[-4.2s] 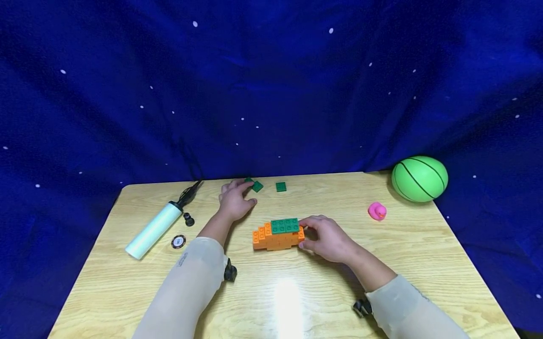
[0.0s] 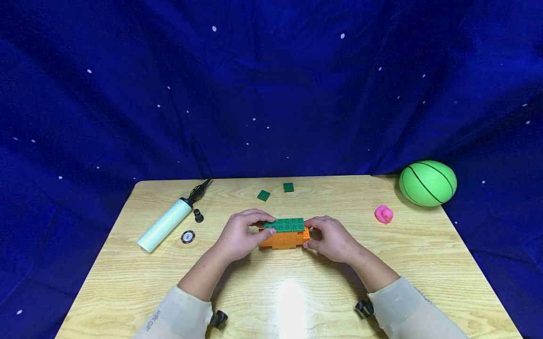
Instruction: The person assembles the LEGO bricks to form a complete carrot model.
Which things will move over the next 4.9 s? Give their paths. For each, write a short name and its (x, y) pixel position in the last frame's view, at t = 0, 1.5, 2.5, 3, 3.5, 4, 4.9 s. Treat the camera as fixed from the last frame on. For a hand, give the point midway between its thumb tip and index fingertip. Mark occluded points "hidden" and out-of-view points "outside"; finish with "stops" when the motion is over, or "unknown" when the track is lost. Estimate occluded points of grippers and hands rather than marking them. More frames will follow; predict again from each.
small green LEGO brick: (264, 195) (264, 195) (264, 195) (264, 195) (263, 198) (259, 200) (257, 207)
left hand: (279, 224) (263, 202) (265, 194) (268, 192) (267, 196) (264, 198) (264, 205)

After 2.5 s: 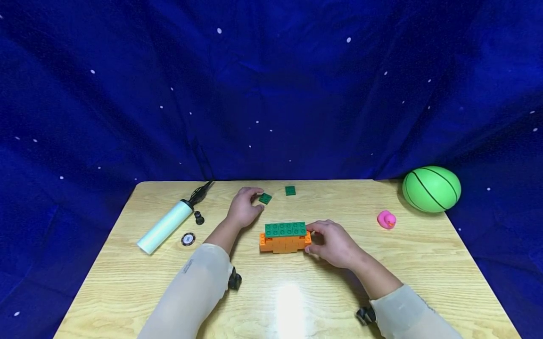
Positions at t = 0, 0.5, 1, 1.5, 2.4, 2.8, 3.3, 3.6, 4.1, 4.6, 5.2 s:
small green LEGO brick: (265, 199) (265, 198) (264, 201) (260, 203) (259, 210) (259, 213) (260, 221) (262, 226) stops
left hand: (267, 197) (269, 195) (269, 199) (265, 201) (266, 208) (266, 211) (267, 218) (270, 223) stops

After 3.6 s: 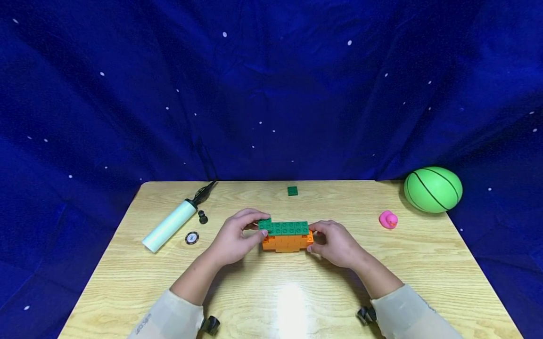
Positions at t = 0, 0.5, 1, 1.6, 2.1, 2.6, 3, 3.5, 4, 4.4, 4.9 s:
left hand: (272, 222) (275, 225) (275, 225) (273, 224) (270, 232) (272, 236) stops
right hand: (309, 234) (309, 234) (309, 235) (309, 235) (308, 234) (310, 234) (310, 228) (306, 215) (299, 204) (300, 197) (295, 191)

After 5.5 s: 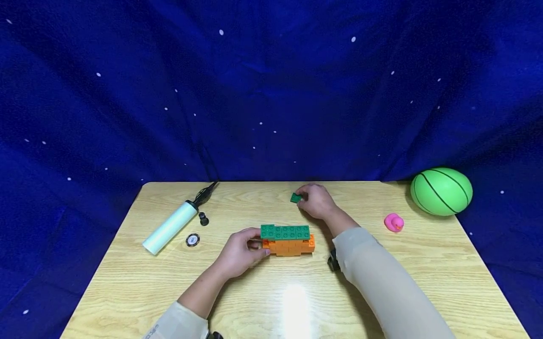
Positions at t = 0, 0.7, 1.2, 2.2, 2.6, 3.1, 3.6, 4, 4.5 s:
small green LEGO brick: (296, 198) (300, 206) (305, 207) (309, 227) (310, 231) stops
right hand: (299, 197) (303, 203) (308, 206) (314, 224) (313, 226) (307, 228) stops

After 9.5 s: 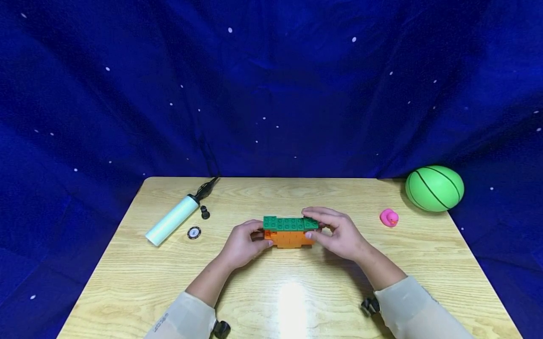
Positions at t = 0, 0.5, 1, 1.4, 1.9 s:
small green LEGO brick: (279, 224) (279, 224) (279, 224) (278, 218) (278, 211)
small green LEGO brick: (270, 222) (270, 222) (270, 222) (270, 215) (271, 207)
small green LEGO brick: (311, 223) (311, 222) (311, 222) (310, 215) (308, 206)
right hand: (308, 222) (308, 226) (315, 239) (311, 232) (312, 230)

